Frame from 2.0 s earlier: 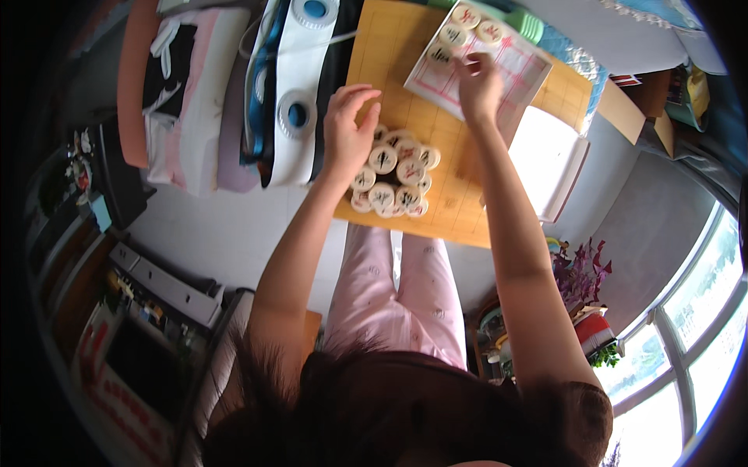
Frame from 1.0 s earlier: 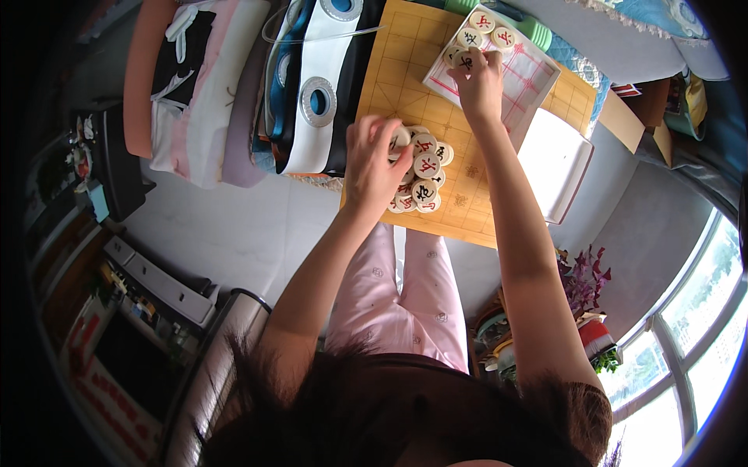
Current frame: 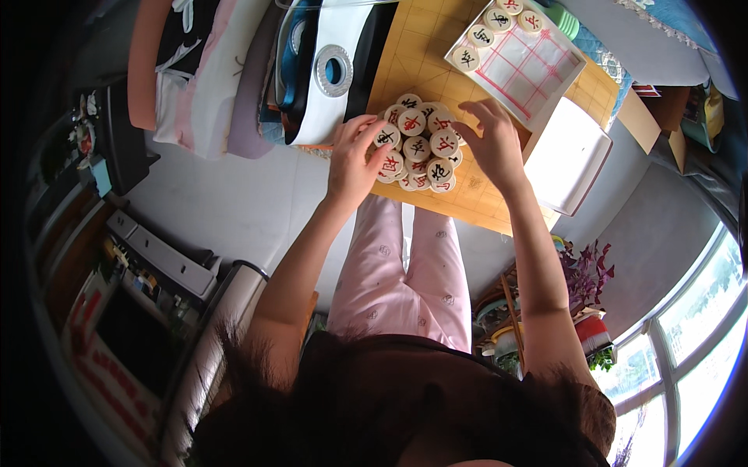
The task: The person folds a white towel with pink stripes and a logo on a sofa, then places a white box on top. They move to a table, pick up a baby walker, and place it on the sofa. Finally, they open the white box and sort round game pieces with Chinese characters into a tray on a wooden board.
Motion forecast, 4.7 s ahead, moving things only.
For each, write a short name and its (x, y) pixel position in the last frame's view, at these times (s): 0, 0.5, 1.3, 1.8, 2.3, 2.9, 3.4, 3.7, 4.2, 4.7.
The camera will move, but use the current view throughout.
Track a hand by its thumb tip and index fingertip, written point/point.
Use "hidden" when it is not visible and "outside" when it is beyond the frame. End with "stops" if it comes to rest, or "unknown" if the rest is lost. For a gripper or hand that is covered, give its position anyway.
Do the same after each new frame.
round wooden chess piece, black character: (387, 137) (386, 133) (467, 56) stops
round wooden chess piece, black 炮: (439, 170) (446, 170) (486, 39) stops
round wooden chess piece, red 兵: (444, 142) (444, 142) (444, 142) (466, 134) (513, 88) (563, 41) (556, 41) (556, 41) (556, 41) hidden
round wooden chess piece, red 兵: (441, 123) (441, 123) (441, 123) (444, 127) (526, 74) (508, 5) stops
round wooden chess piece, red character: hidden hidden hidden hidden hidden (395, 163) (395, 163) (376, 143) (386, 172) (519, 25)
round wooden chess piece, red character: hidden hidden hidden hidden hidden (419, 164) (419, 164) (418, 179) (431, 169) (534, 25)
left hand: (386, 142)/(384, 119) (395, 139)/(385, 115) (423, 103)/(422, 81) (434, 141)/(455, 125) (516, 84)/(538, 61) (517, 16)/outside (415, 133)/(404, 103) (381, 156)/(377, 125) (397, 173)/(392, 153) (513, 37)/(519, 16)
right hand: (460, 123)/(467, 107) (440, 174)/(456, 154) (489, 120)/(483, 98) (464, 137)/(461, 117) (552, 114)/(551, 102) (553, 59)/(554, 48) (467, 133)/(465, 118) (418, 183)/(426, 163) (434, 176)/(443, 160) (532, 38)/(544, 24)

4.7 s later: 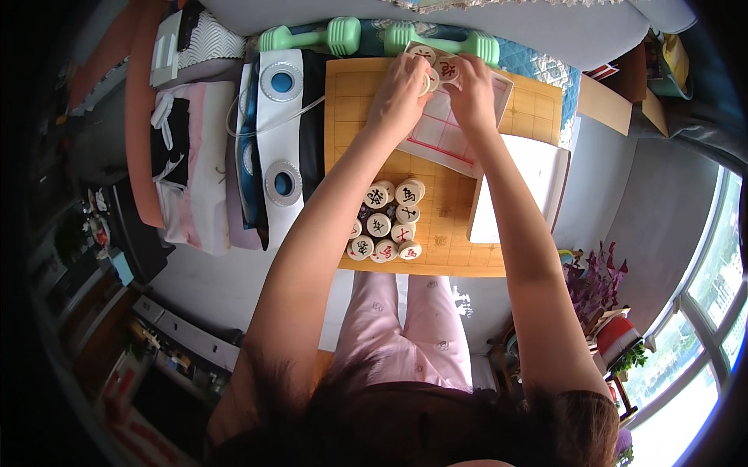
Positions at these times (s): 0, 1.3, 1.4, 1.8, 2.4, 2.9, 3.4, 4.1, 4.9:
round wooden chess piece, red 馬: (409, 250) (409, 250) (409, 250) (412, 247) (408, 231) (488, 89) (488, 91) (482, 101) (482, 101)
round wooden chess piece, black 象: (362, 246) (362, 246) (362, 246) (362, 242) (384, 247) (381, 249) (377, 248) (359, 258) (391, 170)
left hand: (431, 92)/(426, 71) (344, 178)/(338, 165) (338, 207)/(332, 195) (373, 251)/(352, 235) (390, 254)/(374, 241) (389, 253)/(370, 239) (384, 252)/(365, 236) (373, 262)/(352, 251) (402, 183)/(384, 162)
right hand: (452, 82)/(458, 64) (439, 123)/(437, 113) (430, 183)/(431, 174) (401, 252)/(414, 230) (399, 229)/(419, 214) (486, 92)/(494, 75) (488, 92)/(490, 78) (420, 228)/(416, 215) (414, 140)/(418, 120)

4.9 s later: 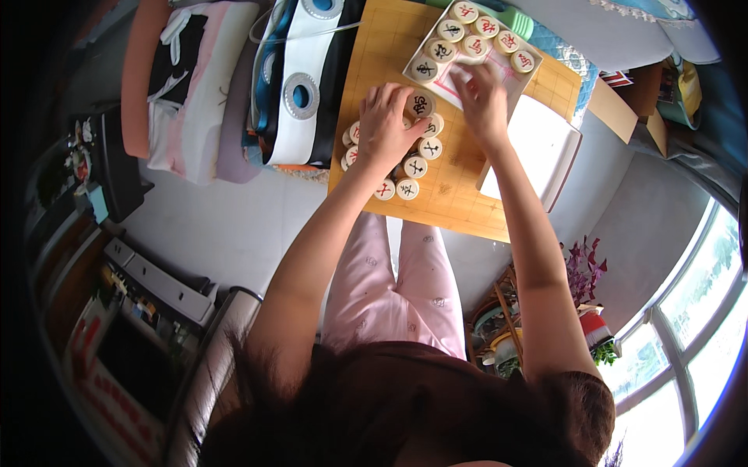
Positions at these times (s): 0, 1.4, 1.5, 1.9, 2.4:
round wooden chess piece, black 象: (420, 105) (451, 78) (451, 78) hidden hidden
round wooden chess piece, black 馬: (431, 125) (427, 124) (428, 124) (461, 77) (452, 80)
round wooden chess piece, red 相: hidden (387, 149) (393, 157) (383, 162) (371, 156)
left hand: (428, 120)/(416, 94) (390, 158)/(389, 132) (392, 167)/(393, 141) (387, 171)/(385, 145) (378, 165)/(372, 137)
right hand: (450, 81)/(457, 65) (430, 137)/(426, 113) (432, 133)/(428, 110) (450, 84)/(467, 63) (472, 66)/(481, 66)

